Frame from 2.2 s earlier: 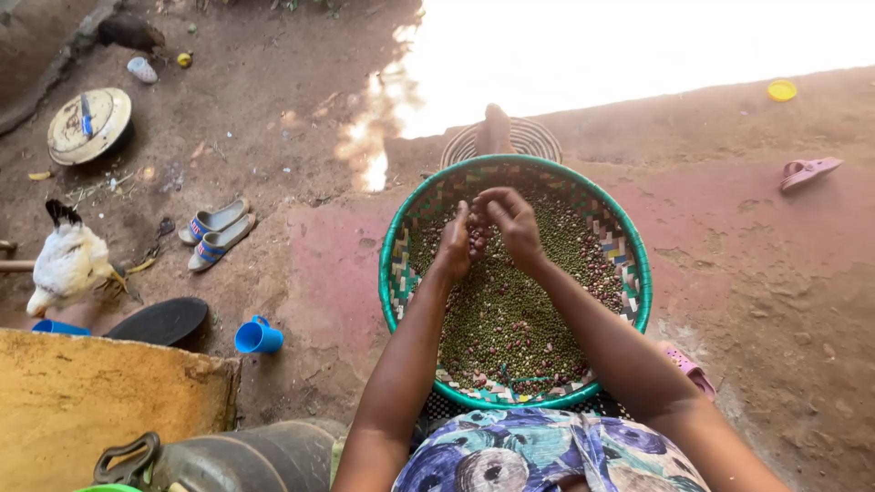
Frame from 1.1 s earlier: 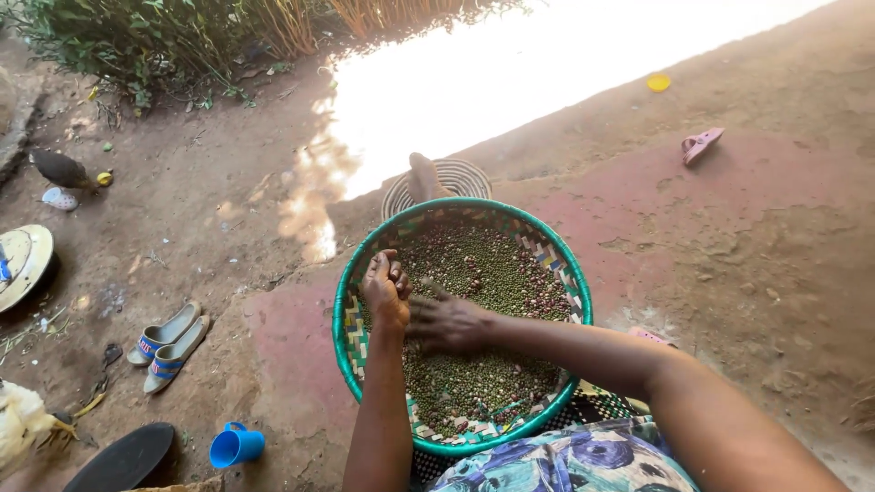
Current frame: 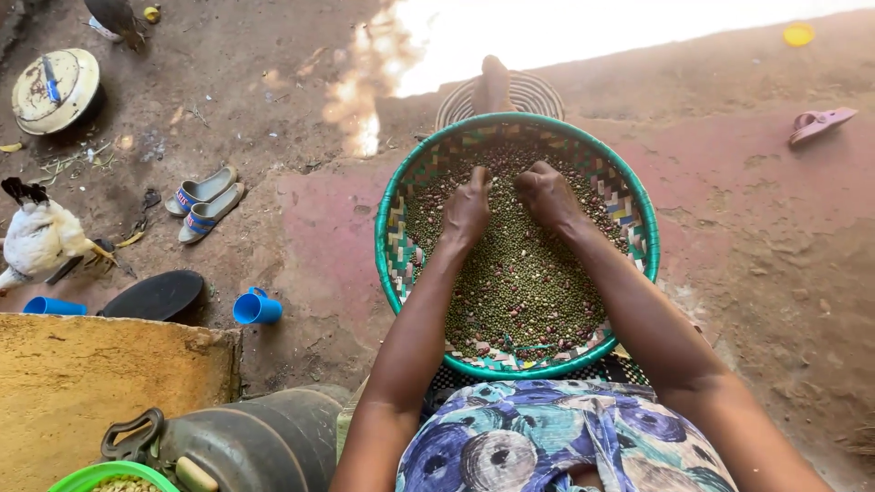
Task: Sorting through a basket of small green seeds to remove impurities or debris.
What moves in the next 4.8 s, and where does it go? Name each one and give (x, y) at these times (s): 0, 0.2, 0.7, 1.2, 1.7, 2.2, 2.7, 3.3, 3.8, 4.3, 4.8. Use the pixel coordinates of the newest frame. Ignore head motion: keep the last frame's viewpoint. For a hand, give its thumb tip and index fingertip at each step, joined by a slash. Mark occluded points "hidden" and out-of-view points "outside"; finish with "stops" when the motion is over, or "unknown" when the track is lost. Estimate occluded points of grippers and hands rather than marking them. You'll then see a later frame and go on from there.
left hand: (487, 185)/(488, 181) (493, 202)/(495, 199) (513, 199)/(514, 192) (513, 201)/(517, 198) (500, 189)/(515, 191) (496, 177)/(513, 202) (503, 194)/(501, 195) (469, 174)/(481, 174) (499, 197)/(495, 195) (507, 210)/(502, 199) (494, 214)/(493, 207)
right hand: (515, 196)/(512, 188) (522, 186)/(523, 186) (528, 203)/(526, 188) (537, 186)/(528, 179) (523, 211)/(521, 203) (523, 177)/(520, 168) (505, 190)/(490, 179) (490, 211)/(487, 175) (524, 198)/(523, 188) (519, 196)/(514, 195) (507, 209)/(513, 201)

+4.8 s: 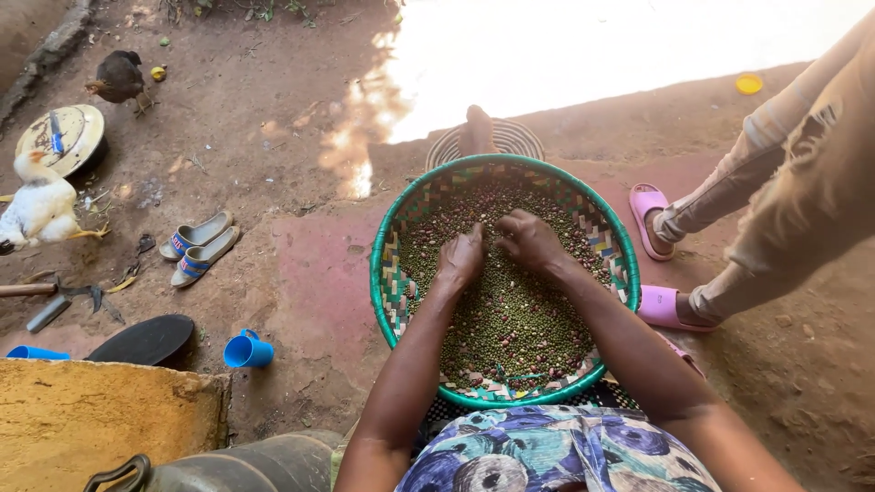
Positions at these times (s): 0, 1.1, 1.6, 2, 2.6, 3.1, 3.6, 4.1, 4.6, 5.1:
handful of red beans: hidden (483, 248) (442, 231) (447, 230) (440, 229) (448, 234) (457, 239) (465, 243) (449, 236) (455, 237)
left hand: (481, 244)/(480, 238) (474, 209)/(494, 231) (426, 200)/(440, 196) (434, 195)/(450, 193) (420, 195)/(438, 200) (457, 233)/(449, 219) (455, 221)/(449, 225) (445, 206)/(473, 225) (439, 209)/(451, 205) (443, 206)/(461, 213)
right hand: (493, 239)/(499, 232) (484, 221)/(480, 209) (450, 341)/(422, 283) (431, 323)/(418, 314) (513, 200)/(503, 198) (482, 233)/(485, 228) (469, 242)/(464, 231) (476, 201)/(467, 190) (479, 242)/(477, 233) (476, 204)/(480, 203)

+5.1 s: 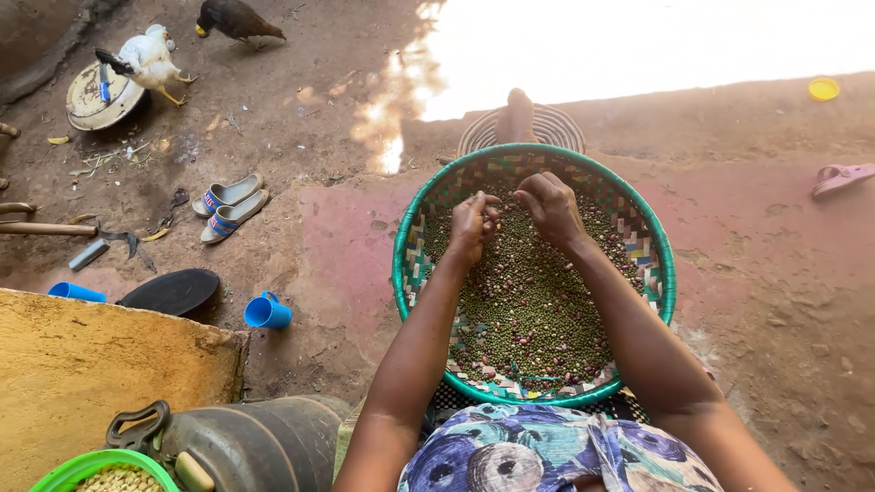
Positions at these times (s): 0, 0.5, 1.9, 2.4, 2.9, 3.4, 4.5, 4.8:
left hand: (478, 190)/(496, 199) (484, 188)/(498, 200) (482, 187)/(493, 188) (480, 192)/(493, 194) (482, 189)/(494, 187) (485, 197)/(479, 184) (506, 226)/(507, 224) (487, 224)/(483, 204)
right hand: (514, 192)/(518, 191) (514, 204)/(510, 174) (533, 180)/(527, 169) (513, 195)/(502, 191) (499, 225)/(497, 221) (526, 193)/(517, 182) (533, 196)/(518, 192) (523, 207)/(516, 199)

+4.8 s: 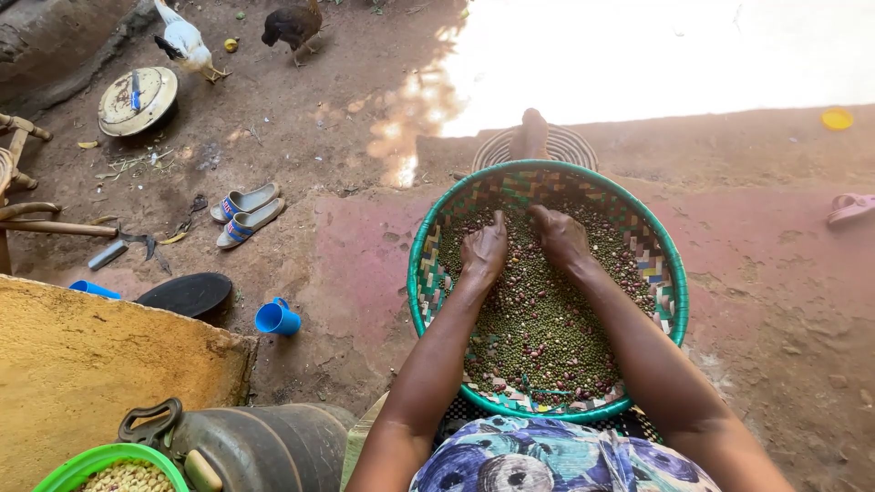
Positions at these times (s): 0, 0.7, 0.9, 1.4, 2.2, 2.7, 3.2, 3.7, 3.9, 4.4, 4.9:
handful of red beans: hidden (515, 247) (513, 249) (499, 234) (483, 229) (479, 226) (495, 232) (507, 242) (502, 239) (491, 231) (481, 224)
left hand: (497, 239)/(493, 219) (503, 205)/(531, 233) (515, 215)/(515, 228) (498, 208)/(509, 206) (471, 199)/(484, 200) (463, 192)/(485, 199) (488, 196)/(501, 205) (504, 207)/(509, 218) (488, 203)/(500, 212) (516, 206)/(523, 212) (471, 191)/(483, 194)
right hand: (533, 223)/(526, 215) (525, 205)/(515, 197) (512, 217)/(499, 205) (524, 223)/(510, 203) (564, 204)/(565, 191) (508, 220)/(507, 209) (510, 236)/(506, 230) (519, 211)/(511, 208) (517, 260)/(504, 236) (534, 230)/(548, 222) (554, 206)/(546, 205)

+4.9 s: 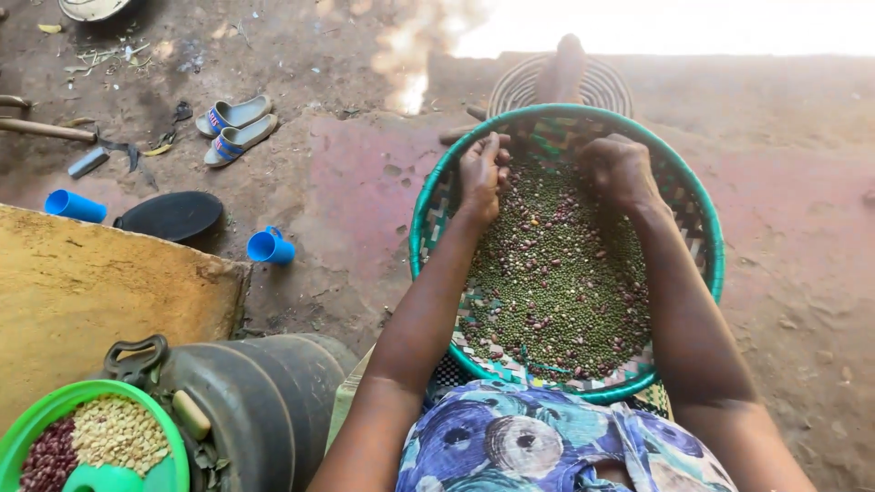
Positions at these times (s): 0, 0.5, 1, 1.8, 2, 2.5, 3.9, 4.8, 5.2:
handful of red beans: (500, 172) hidden hidden hidden hidden hidden hidden (549, 193) hidden
left hand: (494, 133)/(506, 138) (547, 181)/(548, 180) (548, 155)/(562, 173) (538, 149)/(552, 170) (540, 156)/(557, 171) (544, 165)/(554, 162) (547, 159)/(562, 157) (549, 146)/(565, 159) (145, 196)/(146, 188)
right hand: (587, 159)/(578, 157) (569, 203)/(559, 200) (568, 176)/(575, 184) (559, 211)/(573, 221) (569, 222)/(581, 226) (575, 158)/(564, 160) (560, 191)/(554, 180) (548, 203)/(551, 198) (512, 219)/(505, 201)

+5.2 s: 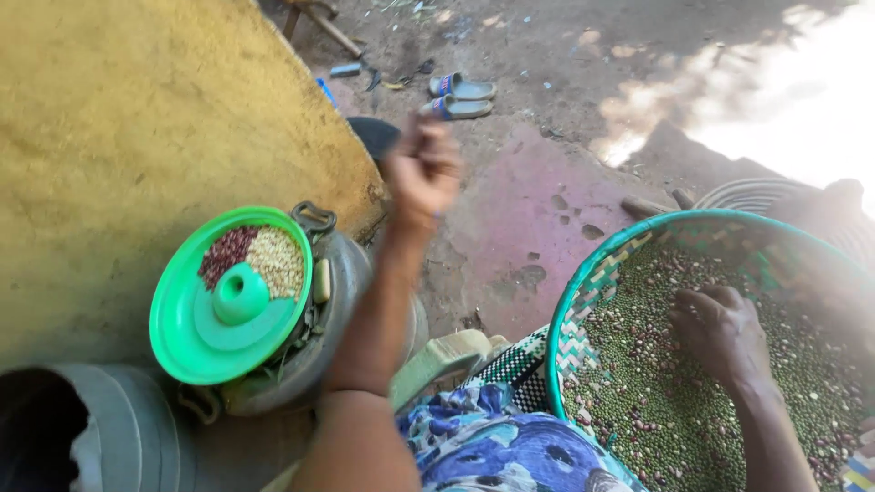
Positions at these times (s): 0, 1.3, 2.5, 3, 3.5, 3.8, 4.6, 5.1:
left hand: (416, 119)/(422, 114) (726, 242)/(738, 230) (729, 260)/(740, 269) (734, 285)/(737, 290) (687, 306)/(701, 301) (722, 276)/(712, 279) (716, 306)/(709, 302) (695, 287)/(696, 278)
right hand: (674, 315)/(677, 295) (697, 316)/(705, 303) (685, 377)/(704, 346) (762, 398)/(819, 349) outside/(685, 421) (622, 370)/(645, 383) (641, 449)/(630, 408) (710, 332)/(749, 280)

